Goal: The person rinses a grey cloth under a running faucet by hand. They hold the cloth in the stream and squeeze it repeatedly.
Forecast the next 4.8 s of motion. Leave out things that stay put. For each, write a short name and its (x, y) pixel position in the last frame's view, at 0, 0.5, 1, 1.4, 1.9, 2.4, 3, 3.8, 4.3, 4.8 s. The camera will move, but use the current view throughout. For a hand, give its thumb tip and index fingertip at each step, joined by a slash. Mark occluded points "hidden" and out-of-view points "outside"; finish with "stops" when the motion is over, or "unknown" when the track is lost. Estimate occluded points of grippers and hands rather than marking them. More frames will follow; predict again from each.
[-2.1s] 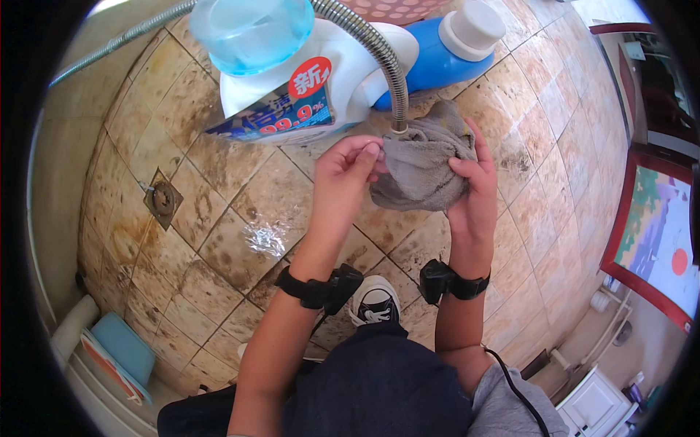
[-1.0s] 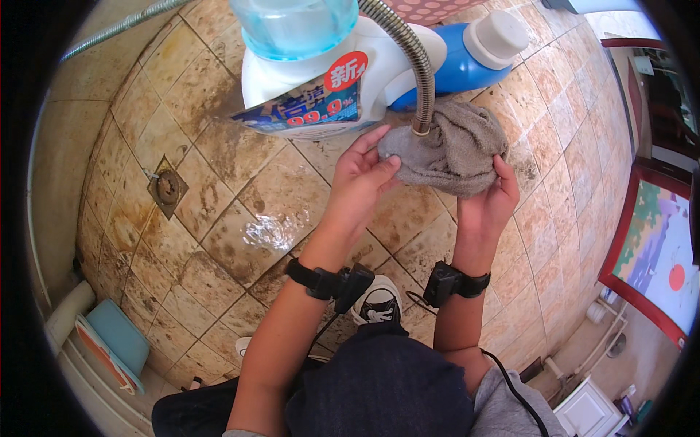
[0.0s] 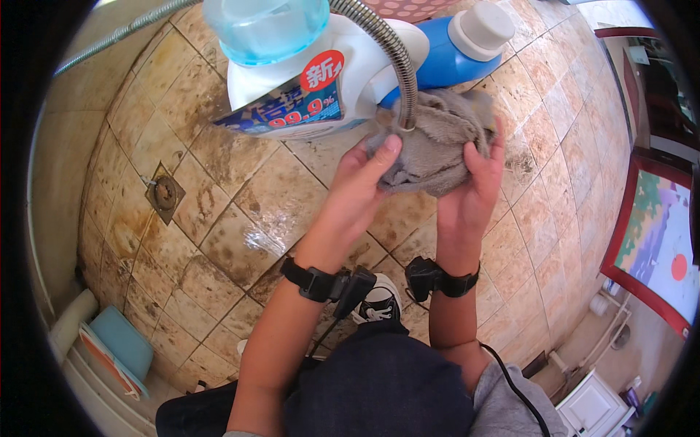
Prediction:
grey cloth with yellow trim: (434, 142) (378, 143) (358, 148) (366, 156) (385, 165) (363, 171) (378, 195) (365, 177) (362, 170) (356, 185)
left hand: (390, 134)/(405, 129) (393, 148)/(391, 132) (357, 130)/(362, 126) (335, 124)/(355, 129) (379, 139)/(379, 126) (348, 141)/(352, 131) (357, 175)/(367, 158) (333, 157)/(339, 141) (332, 142)/(350, 134) (329, 149)/(354, 142)
right hand: (475, 141)/(494, 112) (409, 118)/(411, 99) (367, 107)/(381, 111) (376, 169)/(396, 114) (418, 146)/(408, 113) (377, 188)/(390, 130) (407, 211)/(421, 139) (414, 139)/(404, 133) (404, 139)/(393, 142) (393, 148)/(381, 155)

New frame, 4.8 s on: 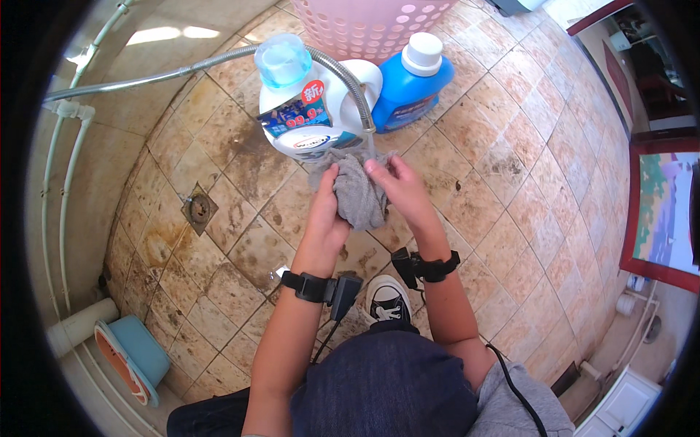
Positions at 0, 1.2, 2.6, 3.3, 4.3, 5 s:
grey cloth with yellow trim: (357, 188) (358, 180) (370, 179) (352, 195) (359, 196) (389, 177)
left hand: (334, 161)/(353, 158) (338, 167)/(344, 155) (374, 193)/(365, 154) (349, 181)/(345, 168) (344, 169)/(347, 162) (372, 183)/(361, 148)
right hand: (379, 154)/(373, 163) (386, 156)/(376, 149) (396, 156)/(383, 153) (369, 160)/(361, 164) (379, 163)/(370, 161) (394, 191)/(411, 145)

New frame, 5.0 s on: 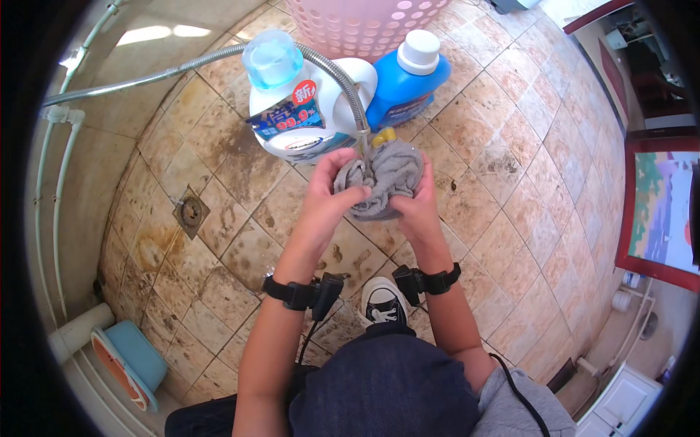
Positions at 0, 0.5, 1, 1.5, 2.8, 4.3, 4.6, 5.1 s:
grey cloth with yellow trim: (383, 179) (372, 175) (358, 172) (357, 163) (365, 175) (395, 170) (368, 174) (347, 184)
left hand: (365, 186)/(354, 149) (363, 184)/(344, 144) (367, 190)/(335, 144) (361, 166)/(337, 136) (327, 157)/(337, 151) (365, 138)/(372, 144) (349, 150)/(352, 146) (342, 157)/(342, 156)
right hand: (389, 193)/(406, 146) (381, 192)/(395, 141) (378, 182)/(375, 144) (383, 156)/(378, 133) (386, 163)/(391, 140) (400, 187)/(409, 145) (380, 156)/(384, 141) (355, 151)/(345, 152)

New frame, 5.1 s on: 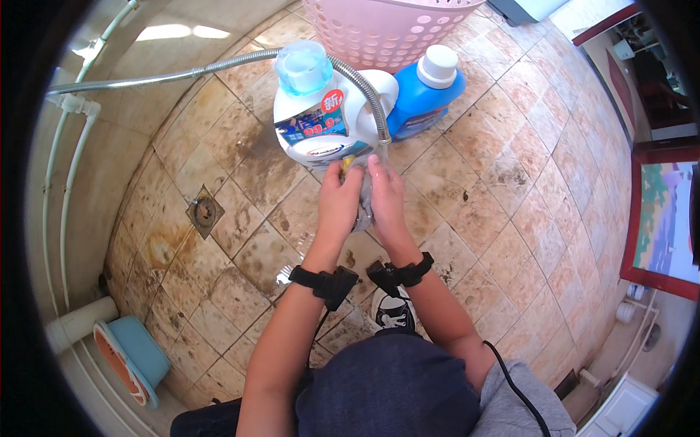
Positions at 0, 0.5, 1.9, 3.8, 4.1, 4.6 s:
grey cloth with yellow trim: (363, 191) (377, 199) (346, 182) (364, 183) (360, 187) (358, 198)
left hand: (359, 165)/(358, 164) (380, 179)/(368, 160) (323, 174)/(315, 187) (351, 176)/(335, 173) (343, 177)/(331, 178) (338, 187)/(332, 189)
right hand: (372, 160)/(362, 160) (392, 182)/(386, 172) (356, 183)/(364, 154) (374, 185)/(380, 161) (372, 185)/(379, 152) (374, 194)/(372, 174)

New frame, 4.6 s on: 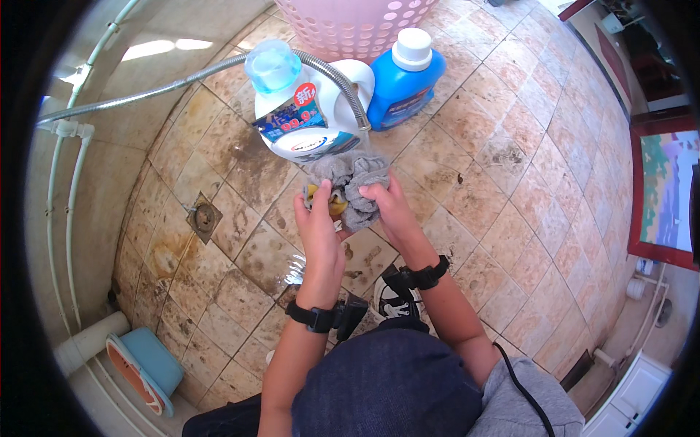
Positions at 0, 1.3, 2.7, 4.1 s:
grey cloth with yellow trim: (348, 188) (384, 170) (366, 179) (376, 203)
left hand: (326, 179)/(321, 182) (359, 142)/(370, 138) (359, 165)/(349, 155) (373, 152)/(363, 159)
right hand: (363, 182)/(361, 163) (419, 161)/(395, 149) (381, 160)/(374, 143) (395, 165)/(365, 166)

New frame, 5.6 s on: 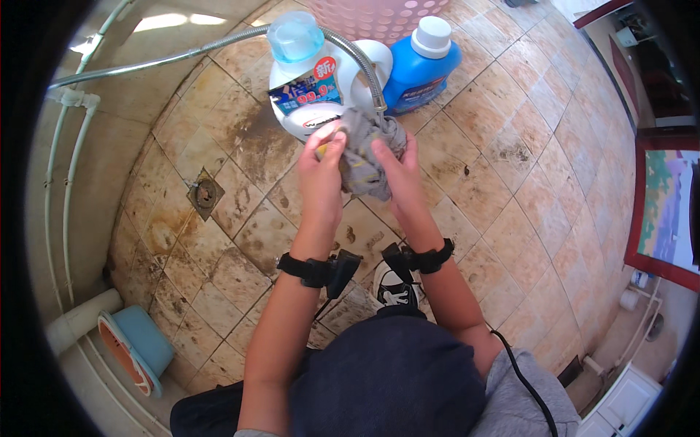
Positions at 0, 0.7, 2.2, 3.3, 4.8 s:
grey cloth with yellow trim: (364, 152) (423, 165) (393, 161) (404, 176) (388, 183)
left hand: (341, 128)/(343, 119) (354, 111)/(374, 107) (382, 122)/(376, 116) (384, 129)/(386, 127) (377, 132)/(384, 134)
right hand: (373, 141)/(392, 124) (455, 160)/(433, 144) (411, 153)/(395, 144) (429, 173)/(411, 155) (411, 171)/(391, 161)

